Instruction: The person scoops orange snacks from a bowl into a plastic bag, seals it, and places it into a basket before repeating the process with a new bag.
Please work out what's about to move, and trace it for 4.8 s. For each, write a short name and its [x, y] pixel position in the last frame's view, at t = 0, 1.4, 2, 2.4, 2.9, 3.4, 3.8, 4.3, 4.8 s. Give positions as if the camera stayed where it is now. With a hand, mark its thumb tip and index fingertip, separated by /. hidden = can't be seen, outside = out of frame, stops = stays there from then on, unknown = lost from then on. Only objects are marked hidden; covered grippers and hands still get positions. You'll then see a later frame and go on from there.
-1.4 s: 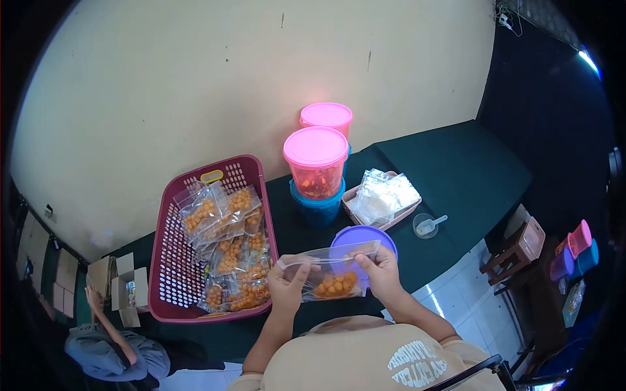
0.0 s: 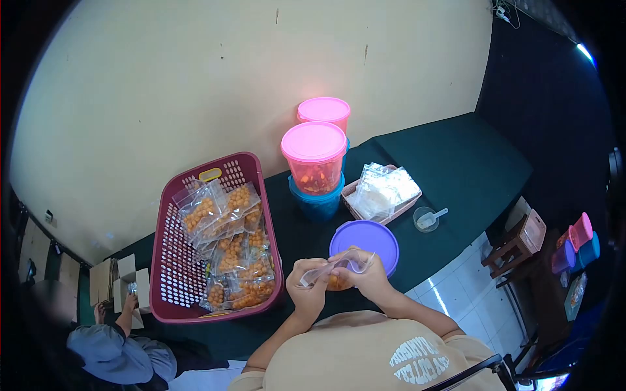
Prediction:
clear zip bag of orange snacks: [335, 273] [335, 275] [339, 277] [351, 274] [383, 252] [366, 230] [383, 185] [335, 235] [231, 226]
left hand: [328, 268]/[322, 267] [315, 281]/[311, 282] [310, 277]/[313, 278] [351, 269]/[347, 264] [369, 236]/[368, 240] [340, 218]/[337, 212] [372, 227]/[363, 222] [345, 261]/[338, 247] [222, 258]/[217, 241]
right hand: [333, 272]/[332, 264] [362, 259]/[364, 254] [373, 256]/[374, 253] [380, 256]/[386, 250] [410, 218]/[413, 220] [410, 240]/[394, 227] [414, 196]/[403, 195] [382, 250]/[366, 231] [258, 222]/[256, 222]

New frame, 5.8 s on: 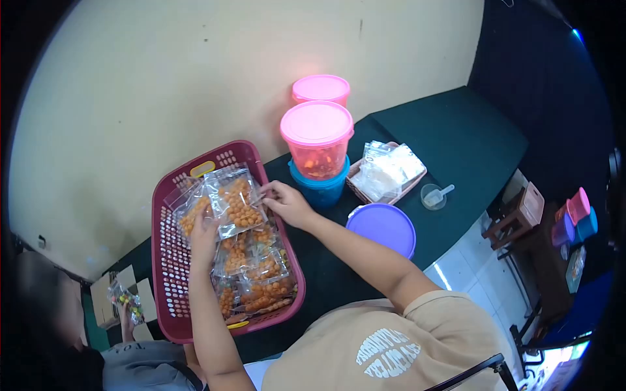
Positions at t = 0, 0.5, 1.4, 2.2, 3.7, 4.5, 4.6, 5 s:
bunch of empty clear bags: [400, 164] [400, 164] [397, 160] [403, 154] [453, 146] [450, 157] [455, 164] [457, 158]
left hand: [216, 218]/[208, 205] [225, 217]/[219, 200] [374, 261]/[364, 251] [399, 209]/[389, 200] [386, 139]/[382, 141] [392, 185]/[389, 186] [393, 184]/[389, 183] [406, 173]/[394, 175]
right hand: [267, 202]/[264, 194] [398, 201]/[400, 191] [407, 160]/[404, 159] [417, 162]/[412, 159] [465, 152]/[462, 148] [465, 162]/[462, 156] stops

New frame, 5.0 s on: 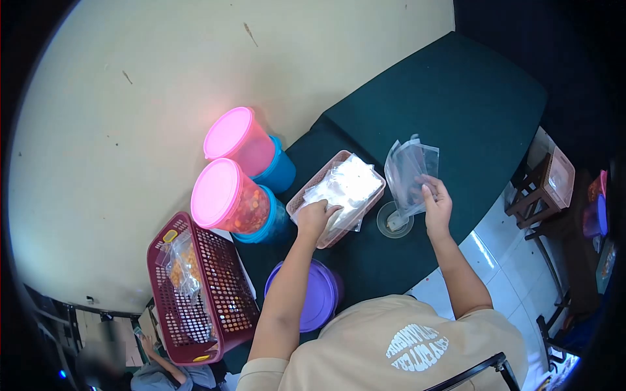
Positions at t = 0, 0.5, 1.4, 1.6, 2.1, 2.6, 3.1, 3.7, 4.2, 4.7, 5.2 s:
clear zip pouch: [331, 198] [334, 204] [233, 302] [224, 312] [214, 321] [221, 317] [227, 322] [250, 321] [244, 330] [261, 304] [268, 293]
left hand: [339, 209]/[326, 213] [328, 200]/[326, 203] [188, 322]/[190, 314] [187, 330]/[191, 323] [181, 338]/[183, 330] [182, 335]/[184, 326] [185, 334]/[188, 327] [196, 331]/[199, 324] [191, 347]/[196, 339] [303, 352]/[253, 311] [293, 319]/[289, 314]
right hand: [424, 187]/[422, 177] [423, 188]/[421, 178] [443, 319]/[412, 324] [408, 335]/[383, 344] [453, 353]/[414, 372] [500, 324]/[475, 346] [314, 257]/[307, 221] [291, 288]/[288, 288] [299, 293]/[299, 291] [282, 311]/[281, 310] [291, 318]/[296, 311]

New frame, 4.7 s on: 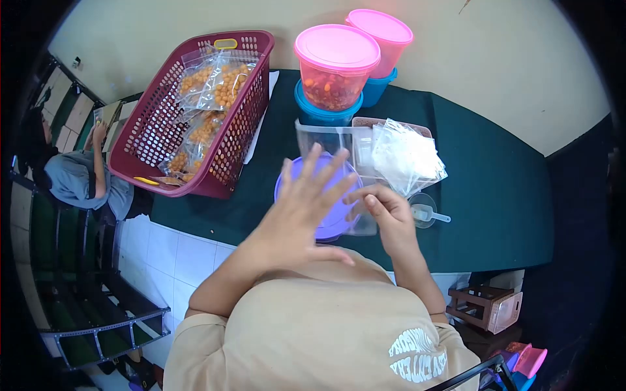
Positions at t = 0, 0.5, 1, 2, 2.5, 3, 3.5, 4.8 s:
clear zip pouch: [339, 174] [344, 169] [350, 185] [339, 169] [310, 180] [270, 182] [246, 203] [239, 215]
round purple lid: [318, 195] [318, 195] [318, 195] [318, 195] [318, 195] [318, 195] [315, 195] [333, 48]
left hand: [355, 259]/[358, 173] [349, 215]/[343, 207] [336, 200]/[346, 208] [315, 216]/[309, 199] [318, 241]/[330, 169] [281, 239]/[279, 187] [265, 230]/[244, 182] [256, 239]/[236, 194]
right hand: [364, 199]/[352, 197] [345, 212]/[350, 209] [344, 221]/[351, 210] [366, 190]/[360, 177] [328, 200]/[312, 188] [292, 206]/[277, 190] [301, 234]/[309, 221] [397, 150]/[404, 143]

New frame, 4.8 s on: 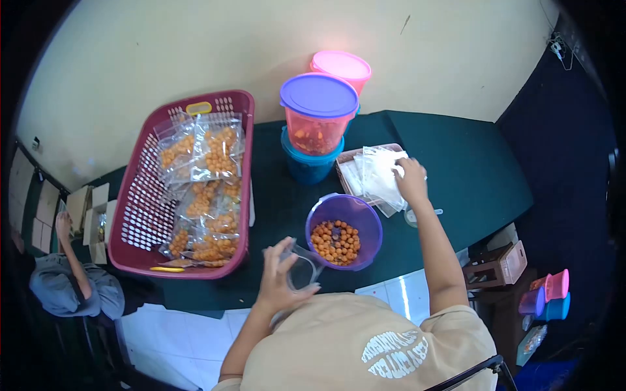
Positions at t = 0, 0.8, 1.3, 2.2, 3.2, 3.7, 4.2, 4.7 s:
clear zip pouch: [298, 273] [305, 274] [307, 278] [301, 264] [313, 249] [304, 255] [301, 250] [296, 252]
small translucent plastic scoop: [423, 215] [434, 201] [335, 232] [346, 240] [353, 206] [343, 254] [338, 248] [351, 228]
left hand: [315, 288]/[298, 254] [318, 274]/[280, 240] [325, 284]/[299, 248] [321, 278]/[294, 238] [331, 266]/[310, 224] [326, 269]/[307, 228] [322, 268]/[301, 226] [320, 267]/[305, 227]
right hand: [393, 172]/[396, 165] [450, 207]/[454, 209] [340, 223]/[339, 221] [362, 223]/[363, 228] [373, 205]/[376, 199] [352, 247]/[353, 245] [353, 235]/[355, 238] [369, 214]/[373, 220]

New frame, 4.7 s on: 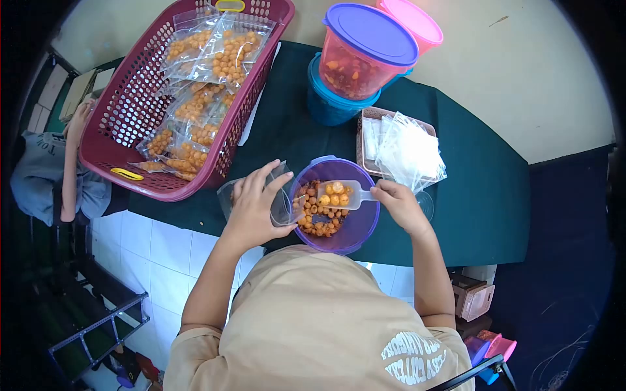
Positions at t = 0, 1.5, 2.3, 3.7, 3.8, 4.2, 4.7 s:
clear zip pouch: [269, 200] [260, 193] [265, 200] [260, 194] [257, 196] [275, 198] [288, 189]
small translucent plastic scoop: [346, 195] [350, 192] [321, 216] [339, 194] [345, 191] [332, 191] [307, 184]
left hand: [291, 227]/[291, 176] [281, 217]/[278, 162] [293, 225]/[290, 171] [287, 219]/[281, 163] [287, 219]/[286, 166] [308, 230]/[314, 176] [293, 222]/[307, 121]
right hand: [373, 190]/[374, 198] [357, 202]/[359, 200] [342, 207]/[337, 212] [377, 188]/[369, 192] [386, 186]/[378, 191] [378, 180]/[370, 183] [348, 176]/[343, 161]

